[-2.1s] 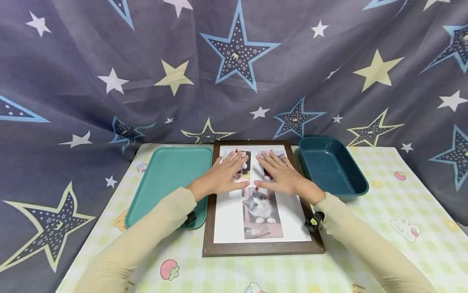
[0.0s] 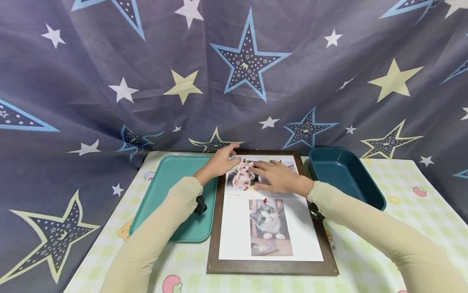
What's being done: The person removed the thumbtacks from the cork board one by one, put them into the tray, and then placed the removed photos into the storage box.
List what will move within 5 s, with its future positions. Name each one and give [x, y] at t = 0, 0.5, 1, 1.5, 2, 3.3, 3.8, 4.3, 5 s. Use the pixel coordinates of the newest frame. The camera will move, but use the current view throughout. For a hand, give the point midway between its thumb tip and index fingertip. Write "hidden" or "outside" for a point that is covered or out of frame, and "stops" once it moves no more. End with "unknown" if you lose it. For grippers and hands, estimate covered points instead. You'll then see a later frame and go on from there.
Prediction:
left hand: [235, 151] [237, 153] [238, 159] [240, 161] stops

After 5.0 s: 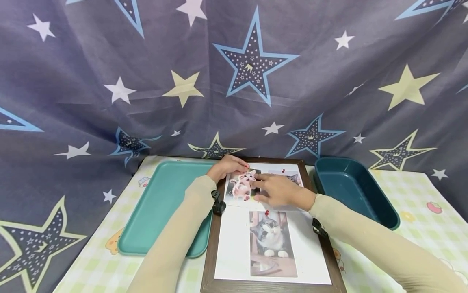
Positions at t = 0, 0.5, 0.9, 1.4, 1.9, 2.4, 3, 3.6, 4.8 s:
red thumbtack: [248, 168] [248, 169] [247, 169] [247, 169] [247, 169] [246, 166] [245, 166] [233, 162] hidden
left hand: [243, 168] [242, 169] [242, 168] [242, 168] [242, 167] [242, 165] [241, 165] [229, 159] [183, 159]

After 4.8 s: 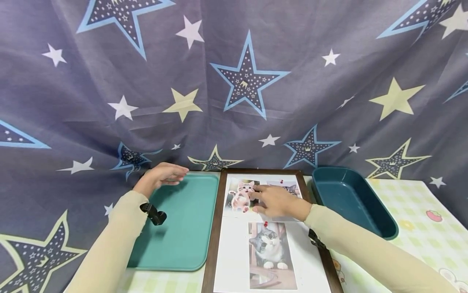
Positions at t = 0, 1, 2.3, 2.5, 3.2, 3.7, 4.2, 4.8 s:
left hand: [183, 171] [178, 184] [178, 187] [178, 187] [180, 187] [180, 187] [177, 180] [193, 165]

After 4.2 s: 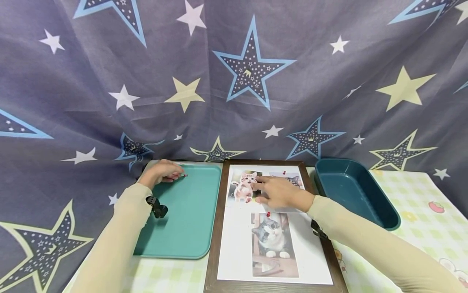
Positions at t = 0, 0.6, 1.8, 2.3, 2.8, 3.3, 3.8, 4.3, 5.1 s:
left hand: [179, 171] [195, 157] [225, 166] [226, 170] [226, 169] [227, 173] [228, 175] stops

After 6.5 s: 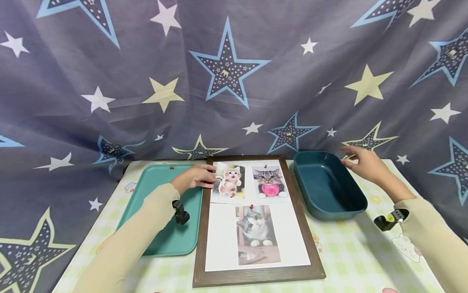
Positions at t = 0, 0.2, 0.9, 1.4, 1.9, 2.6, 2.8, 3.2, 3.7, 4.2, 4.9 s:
photo of a pinkish-white kitten: [229, 182] [229, 182] [229, 181] [227, 180] [228, 168] [255, 150] [260, 147] [276, 146] [291, 146] [301, 152] [313, 164]
left hand: [211, 173] [212, 173] [211, 172] [208, 169] [209, 157] [234, 139] [240, 136] [254, 134] [268, 136] [278, 142] [292, 152]
right hand: [332, 154] [340, 161] [341, 174] stops

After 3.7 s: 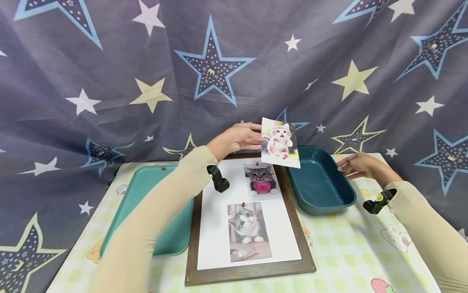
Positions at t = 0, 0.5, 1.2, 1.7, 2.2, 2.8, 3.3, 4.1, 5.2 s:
photo of a pinkish-white kitten: [279, 142] [289, 149] [301, 160] [304, 165] [308, 168] [313, 171] [312, 175] [315, 176] [318, 180]
left hand: [257, 133] [267, 139] [281, 149] [286, 153] [289, 156] [293, 160] [296, 165] [299, 167] [297, 160]

